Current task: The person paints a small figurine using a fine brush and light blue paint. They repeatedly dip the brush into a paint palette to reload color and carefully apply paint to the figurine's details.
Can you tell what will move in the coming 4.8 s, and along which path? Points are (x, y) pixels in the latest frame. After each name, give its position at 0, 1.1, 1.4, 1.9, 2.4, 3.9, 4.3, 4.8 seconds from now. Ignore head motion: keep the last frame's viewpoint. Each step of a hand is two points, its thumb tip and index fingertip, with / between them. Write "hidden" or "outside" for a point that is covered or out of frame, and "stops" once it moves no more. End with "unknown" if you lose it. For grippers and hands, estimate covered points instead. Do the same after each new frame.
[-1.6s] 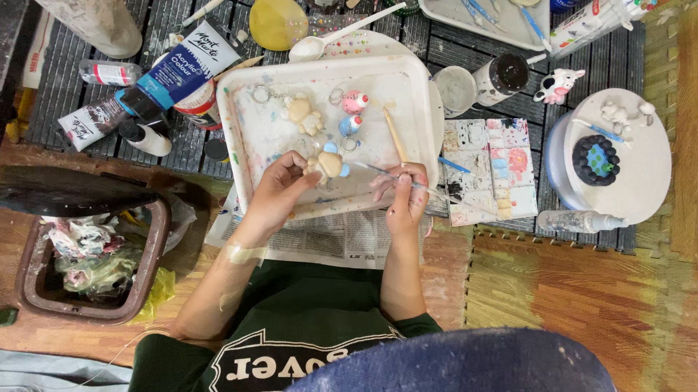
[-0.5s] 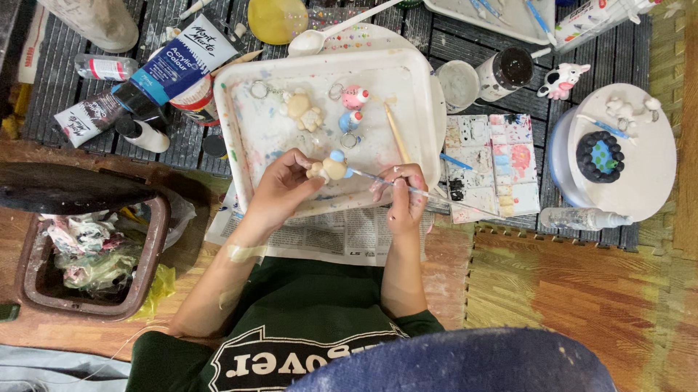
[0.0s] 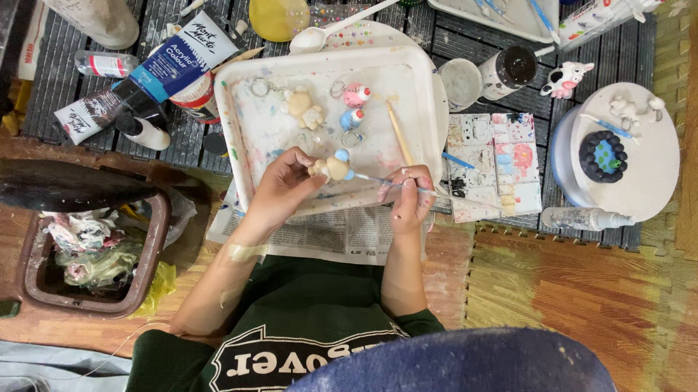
right hand: (409, 179)/(401, 180) (404, 176)/(398, 167) (400, 173)/(395, 166) (416, 180)/(409, 174) (405, 181)/(407, 175) (399, 184)/(400, 178) stops

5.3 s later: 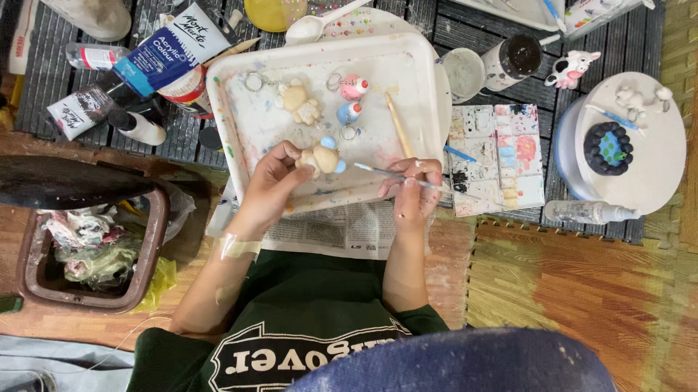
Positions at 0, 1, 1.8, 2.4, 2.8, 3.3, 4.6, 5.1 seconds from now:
fine long-handled paintbrush: (430, 185) (568, 207) (577, 186) (450, 168) (413, 178) (421, 180) (420, 187) (420, 189)
left hand: (310, 171)/(301, 165) (320, 160)/(318, 151) (308, 147)/(308, 142) (306, 154)/(304, 141) (306, 158)/(301, 149) (309, 160)/(307, 155) (309, 165)/(306, 159) (309, 165)/(303, 160)
right hand: (411, 177)/(413, 171) (551, 188)/(544, 188) (551, 171)/(552, 173) (446, 163)/(445, 160) (391, 169)/(394, 164) (391, 166)/(394, 164) (396, 175)/(391, 170) (395, 178)/(389, 173)

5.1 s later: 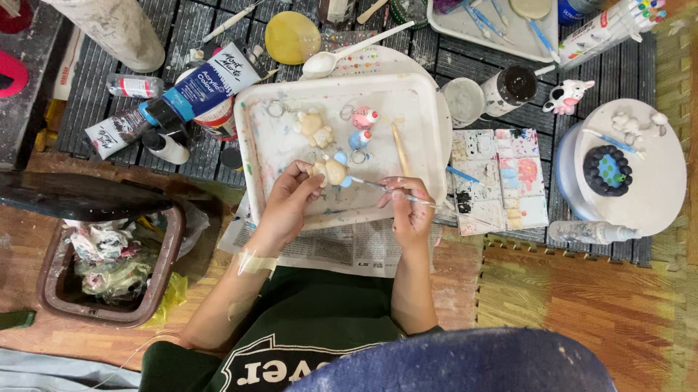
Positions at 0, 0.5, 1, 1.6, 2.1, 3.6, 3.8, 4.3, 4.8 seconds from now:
fine long-handled paintbrush: (423, 201) (431, 199) (425, 203) (424, 203) (425, 204) (428, 196) (429, 190) (431, 189) (435, 190)

